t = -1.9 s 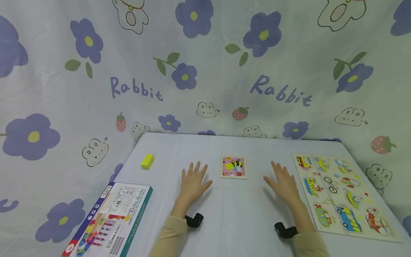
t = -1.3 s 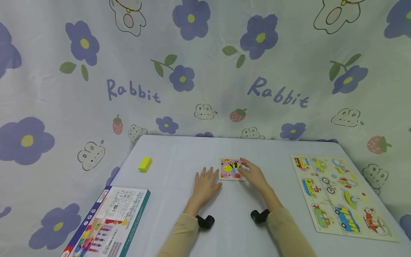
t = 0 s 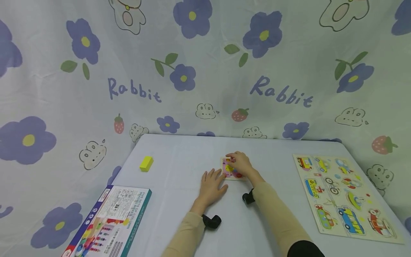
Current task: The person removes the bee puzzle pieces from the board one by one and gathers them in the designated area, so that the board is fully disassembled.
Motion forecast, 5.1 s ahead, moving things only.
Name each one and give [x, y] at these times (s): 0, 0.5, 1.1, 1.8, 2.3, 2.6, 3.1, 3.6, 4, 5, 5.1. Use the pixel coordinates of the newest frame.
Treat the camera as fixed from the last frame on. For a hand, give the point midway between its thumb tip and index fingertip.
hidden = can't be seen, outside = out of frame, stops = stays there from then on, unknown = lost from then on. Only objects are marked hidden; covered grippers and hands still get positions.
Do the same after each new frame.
pink corner puzzle piece with red mark: [227, 161] [226, 161] [227, 160] [227, 160] [226, 160] [226, 160] [225, 159] [242, 157] [250, 162] stops
right hand: [223, 161] [220, 163] [220, 165] [220, 165] [220, 164] [220, 164] [220, 161] [240, 156] [249, 161] stops

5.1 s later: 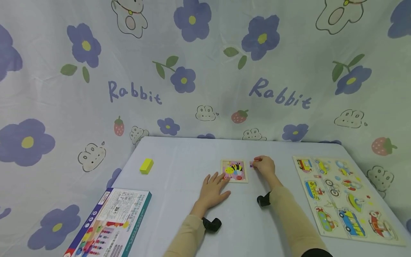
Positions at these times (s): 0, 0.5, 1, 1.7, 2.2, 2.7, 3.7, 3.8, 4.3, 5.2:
pink edge puzzle piece with bee wing: [234, 164] [234, 164] [234, 164] [233, 164] [233, 164] [234, 162] [233, 161] [233, 161] [237, 158] [261, 160]
right hand: [251, 163] [237, 161] [229, 163] [226, 166] [226, 166] [231, 161] [232, 162] [232, 161] [234, 159] [261, 159]

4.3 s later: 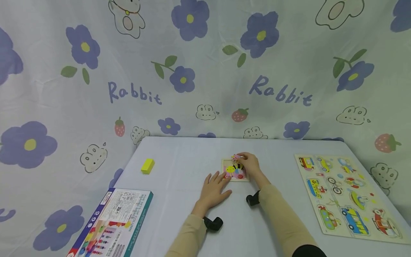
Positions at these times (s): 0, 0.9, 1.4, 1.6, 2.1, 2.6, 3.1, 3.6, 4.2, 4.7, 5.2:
pink edge puzzle piece with bee wing: [238, 157] [262, 159] [264, 163] stops
right hand: [235, 158] [262, 158] [265, 161] [266, 161] [266, 163] [261, 160] [248, 159] [238, 165] [237, 167] [236, 168] [237, 164]

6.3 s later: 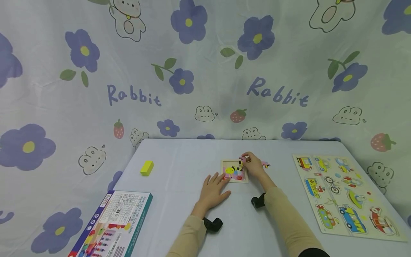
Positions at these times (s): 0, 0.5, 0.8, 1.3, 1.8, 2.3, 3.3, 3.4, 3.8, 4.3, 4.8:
pink corner puzzle piece with black and yellow patch: [243, 160] [249, 160] [258, 161] [273, 163] [276, 166] stops
right hand: [240, 161] [248, 159] [257, 158] [274, 162] [277, 166] [278, 167] [238, 163] [231, 166] [224, 171] stops

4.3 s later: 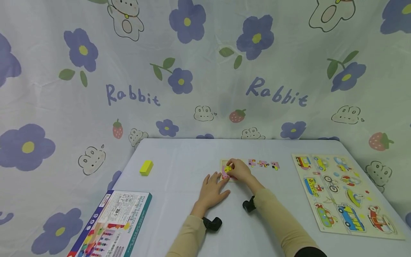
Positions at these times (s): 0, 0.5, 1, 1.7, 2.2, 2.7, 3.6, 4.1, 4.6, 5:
puzzle piece with yellow bee face: [227, 169] [227, 169] [228, 166] [246, 164] [255, 170] stops
right hand: [224, 171] [225, 169] [226, 167] [245, 164] [255, 168] [255, 171] [252, 167] [233, 169] stops

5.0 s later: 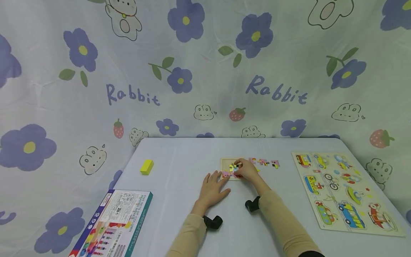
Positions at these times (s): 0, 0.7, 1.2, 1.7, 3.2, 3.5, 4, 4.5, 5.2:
puzzle piece with striped bee body: [234, 167] [234, 167] [234, 167] [233, 167] [266, 170] stops
right hand: [231, 170] [231, 170] [231, 169] [230, 169] [266, 170] [266, 172] [265, 171] [244, 168] [237, 170]

